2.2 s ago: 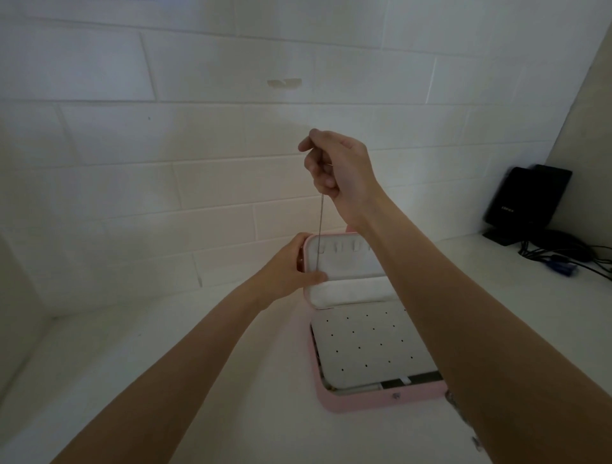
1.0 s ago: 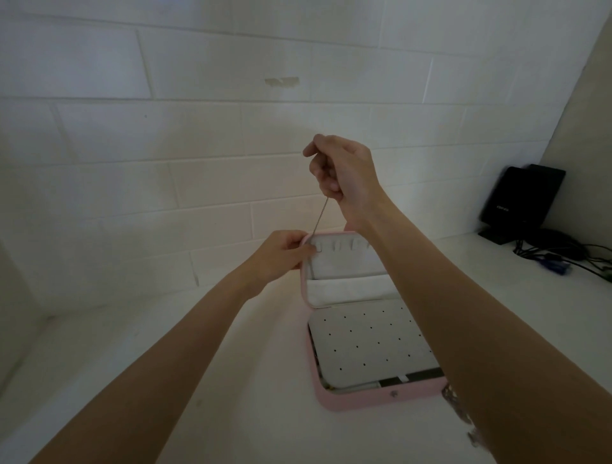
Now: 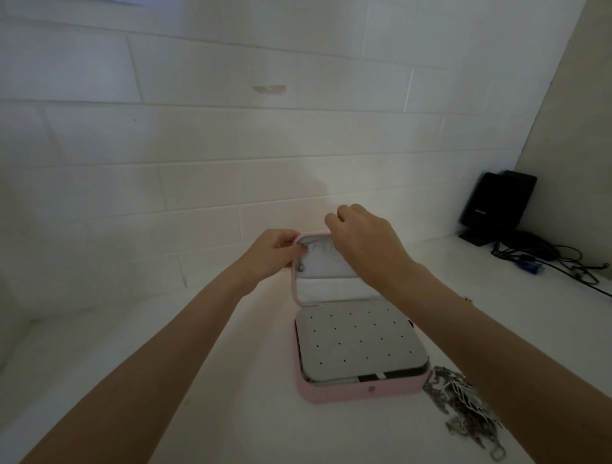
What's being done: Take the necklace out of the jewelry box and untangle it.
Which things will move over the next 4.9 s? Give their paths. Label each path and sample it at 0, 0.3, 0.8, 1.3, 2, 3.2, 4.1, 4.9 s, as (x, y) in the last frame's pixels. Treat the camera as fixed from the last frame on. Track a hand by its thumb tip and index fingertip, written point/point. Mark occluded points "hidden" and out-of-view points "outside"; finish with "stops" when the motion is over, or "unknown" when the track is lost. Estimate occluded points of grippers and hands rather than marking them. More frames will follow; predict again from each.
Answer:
thin necklace with small pendant: (308, 245) (311, 246) (310, 260) (312, 263) stops
left hand: (304, 245)/(313, 249) (304, 247)/(314, 248) (304, 264)/(316, 249) (313, 271)/(317, 246) (313, 256)/(314, 251) (314, 273)/(317, 242) (315, 266)/(309, 252) (311, 267)/(313, 254)
right hand: (364, 256)/(345, 241) (327, 245)/(336, 246) (319, 249)/(327, 256) (312, 270)/(314, 270) (313, 259)/(314, 258) (321, 256)/(318, 257) (312, 273)/(314, 281) (316, 265)/(311, 263)

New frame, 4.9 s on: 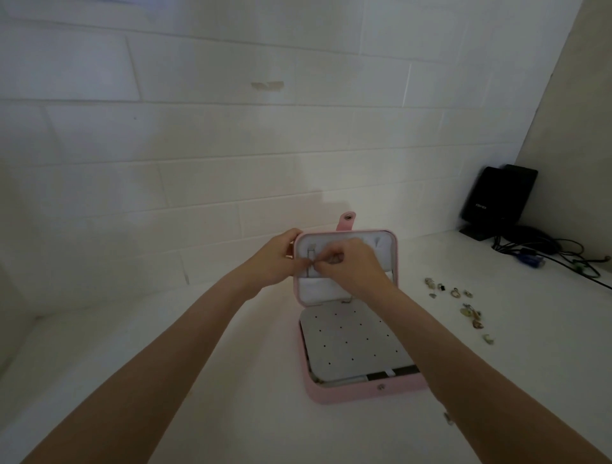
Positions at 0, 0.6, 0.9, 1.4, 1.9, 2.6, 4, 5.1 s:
pink jewelry box: (354, 317) (355, 317) (354, 317) (352, 318) (355, 317) (352, 317) (356, 316) (320, 279)
thin necklace with small pendant: (312, 260) (314, 257) (315, 256) (309, 263) (310, 263) (311, 259) (318, 259) (290, 235)
left hand: (310, 262)/(313, 249) (313, 249)/(314, 247) (310, 251)/(313, 245) (310, 250)/(312, 248) (310, 254)/(313, 252) (316, 249)/(310, 251) (312, 246)/(311, 246) (286, 217)/(292, 216)
right hand: (316, 260)/(311, 258) (330, 253)/(327, 258) (329, 263)/(326, 269) (325, 266)/(322, 262) (304, 237)/(303, 236) (327, 231)/(332, 238) (336, 255)/(332, 261) (298, 262)/(301, 232)

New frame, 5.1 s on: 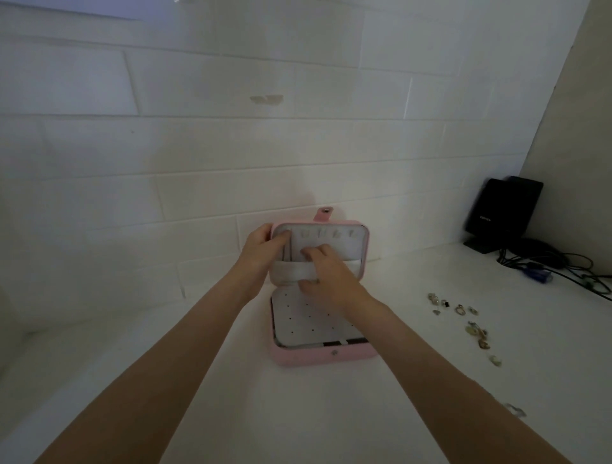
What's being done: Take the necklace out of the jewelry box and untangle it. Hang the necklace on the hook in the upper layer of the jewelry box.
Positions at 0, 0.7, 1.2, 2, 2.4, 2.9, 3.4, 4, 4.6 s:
thin necklace with small pendant: (289, 249) (273, 250) stops
silver necklace with leaf pendant: hidden hidden (483, 419) (483, 419) (471, 407) (480, 413) (485, 393) (486, 273) (503, 216)
left hand: (285, 231)/(292, 229) (254, 239)/(249, 235) (352, 269)/(364, 265) (428, 379)/(437, 382) (415, 375)/(428, 378) (464, 395)/(460, 370) (470, 380)/(467, 376) (454, 237)/(460, 248) (438, 313)/(454, 323)
right hand: (297, 277)/(301, 246) (292, 273)/(285, 253) (381, 283)/(373, 279) (474, 378)/(476, 371) (467, 380)/(469, 379) (473, 398)/(473, 389) (459, 349)/(452, 354) (465, 245)/(464, 253) (526, 165)/(507, 161)

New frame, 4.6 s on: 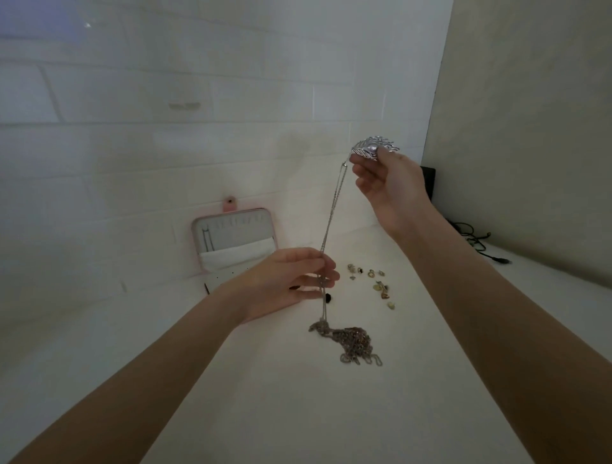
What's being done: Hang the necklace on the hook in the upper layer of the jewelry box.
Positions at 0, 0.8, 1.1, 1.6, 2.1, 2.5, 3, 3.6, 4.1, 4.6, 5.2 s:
silver necklace with leaf pendant: (342, 182) (353, 314) (358, 311) (345, 303) (343, 302) (343, 302) (338, 302) (339, 302) (338, 304) (338, 301) (342, 304)
left hand: (325, 264)/(335, 268) (326, 284)/(335, 279) (343, 279)/(349, 276) (327, 273)/(332, 272) (332, 267)/(333, 266) (329, 268)/(323, 262) (325, 264)/(311, 257) (327, 271)/(321, 267) (327, 274)/(324, 272) (322, 265)/(312, 257) (330, 275)/(330, 274)
right hand: (375, 149)/(366, 148) (371, 303)/(375, 309) (362, 285)/(365, 288) (335, 272)/(334, 276) (333, 267)/(333, 268) (332, 270)/(332, 269) (322, 271)/(325, 256) (330, 274)/(335, 254) (325, 278)/(327, 255) (325, 271)/(326, 250) (328, 275)/(333, 254)

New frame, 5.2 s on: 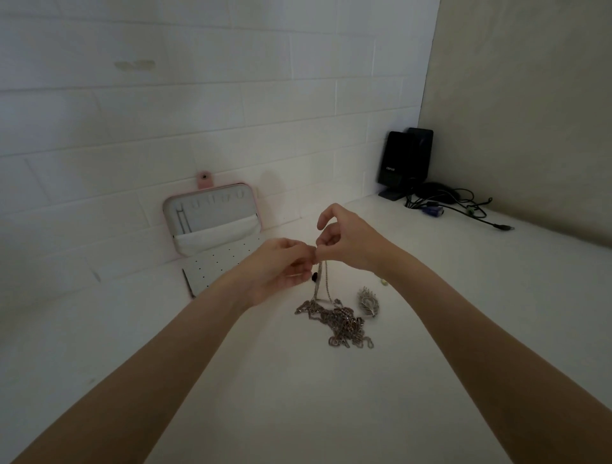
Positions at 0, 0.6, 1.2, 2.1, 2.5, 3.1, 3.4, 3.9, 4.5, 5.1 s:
left hand: (316, 253)/(315, 252) (319, 249)/(325, 245) (319, 248)/(314, 237) (315, 246)/(311, 234) (312, 242)/(308, 227) (312, 243)/(311, 231) (317, 248)/(316, 237) (320, 252)/(307, 240) (320, 264)/(317, 247) (313, 237)/(302, 231)
right hand: (313, 254)/(318, 230) (316, 238)/(318, 217) (322, 239)/(321, 229) (323, 247)/(313, 244) (316, 240)/(311, 242) (315, 248)/(314, 248) (318, 249)/(319, 255) (318, 258)/(324, 261) (318, 261)/(321, 265) (312, 247)/(322, 259)

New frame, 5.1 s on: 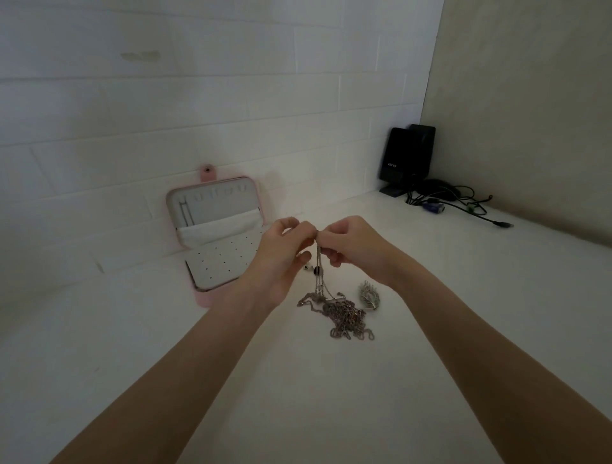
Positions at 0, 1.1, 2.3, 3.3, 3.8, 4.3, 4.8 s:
silver necklace with leaf pendant: (322, 274) (322, 273) (317, 270) (324, 267) (332, 266) (339, 262) (329, 268)
left hand: (316, 230)/(305, 224) (314, 236)/(305, 234) (304, 228)/(304, 215) (306, 238)/(303, 227) (293, 231)/(291, 212) (315, 246)/(314, 246) (316, 202)/(313, 213)
right hand: (315, 240)/(325, 252) (327, 223)/(336, 218) (304, 242)/(307, 250) (317, 232)/(315, 236) (314, 231)/(314, 237) (326, 217)/(326, 224) (319, 217)/(312, 210)

